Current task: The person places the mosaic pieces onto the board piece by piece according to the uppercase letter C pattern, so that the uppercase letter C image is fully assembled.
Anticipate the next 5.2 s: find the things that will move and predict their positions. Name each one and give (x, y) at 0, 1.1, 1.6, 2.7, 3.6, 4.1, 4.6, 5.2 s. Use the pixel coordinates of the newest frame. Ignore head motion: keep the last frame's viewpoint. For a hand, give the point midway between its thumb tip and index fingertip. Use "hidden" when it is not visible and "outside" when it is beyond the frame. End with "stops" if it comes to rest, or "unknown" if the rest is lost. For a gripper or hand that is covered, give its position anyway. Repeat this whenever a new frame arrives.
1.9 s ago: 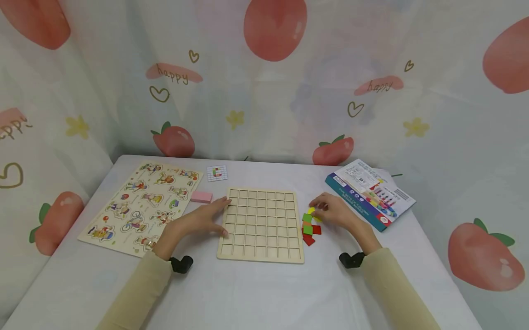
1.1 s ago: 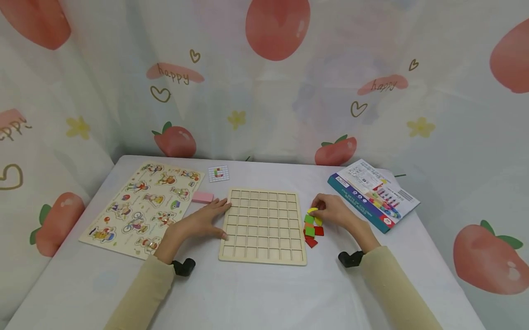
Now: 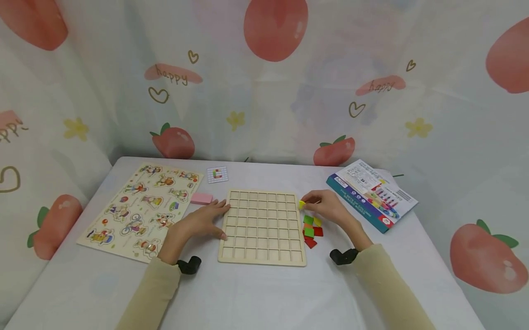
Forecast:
yellow mosaic piece: (301, 204) (273, 204) stops
right hand: (311, 204) (282, 203) (280, 202) (299, 206) (321, 215) (322, 220) (326, 229) (325, 226)

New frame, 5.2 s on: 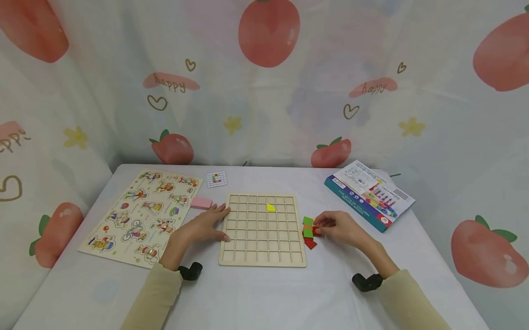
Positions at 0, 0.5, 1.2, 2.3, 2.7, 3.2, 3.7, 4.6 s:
red square tile: (317, 230) (303, 220) (281, 209) (261, 205) stops
right hand: (324, 227) (312, 216) (292, 206) (271, 204) (271, 206) (274, 206) (292, 206) (326, 220)

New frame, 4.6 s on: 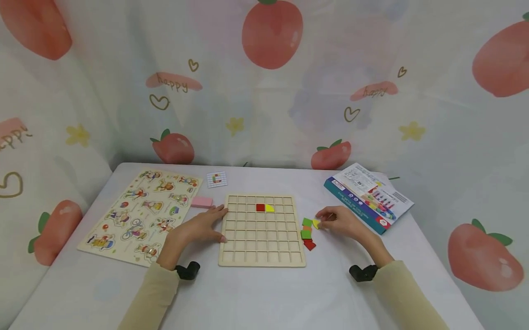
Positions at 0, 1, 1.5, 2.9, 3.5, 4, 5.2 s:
yellow mosaic piece: (316, 224) (315, 223) (314, 222) (278, 209) (260, 205) (249, 208) (252, 208)
right hand: (326, 221) (323, 224) (321, 224) (287, 206) (271, 203) (259, 204) (270, 201)

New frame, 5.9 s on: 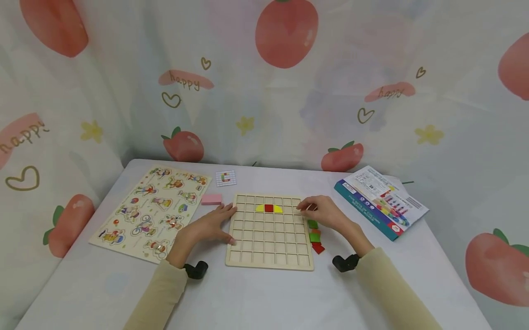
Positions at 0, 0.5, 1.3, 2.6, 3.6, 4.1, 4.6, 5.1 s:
green square tile: (312, 224) (312, 224) (313, 224) (298, 216) (272, 215) (264, 215) (260, 215) (259, 216)
right hand: (308, 211) (320, 218) (320, 222) (308, 214) (283, 213) (274, 215) stops

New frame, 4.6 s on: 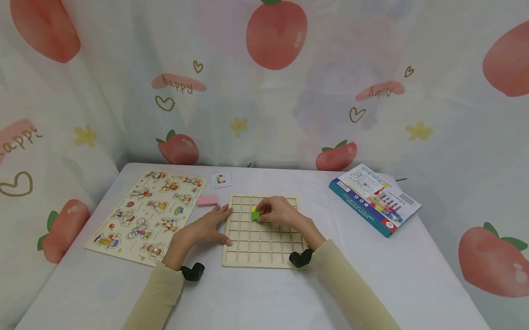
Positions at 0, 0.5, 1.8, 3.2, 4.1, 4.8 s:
green square tile: (310, 237) (310, 237) (310, 237) (309, 234) (308, 218) (290, 215)
right hand: (266, 215) (266, 215) (302, 209) (317, 232) (316, 213) (301, 213)

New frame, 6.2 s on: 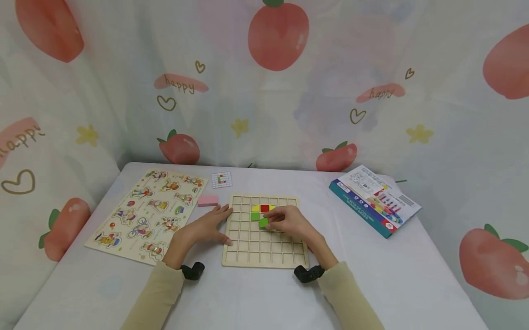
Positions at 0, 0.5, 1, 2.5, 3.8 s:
right hand: (275, 222) (266, 224) (264, 226) (318, 228) (316, 240)

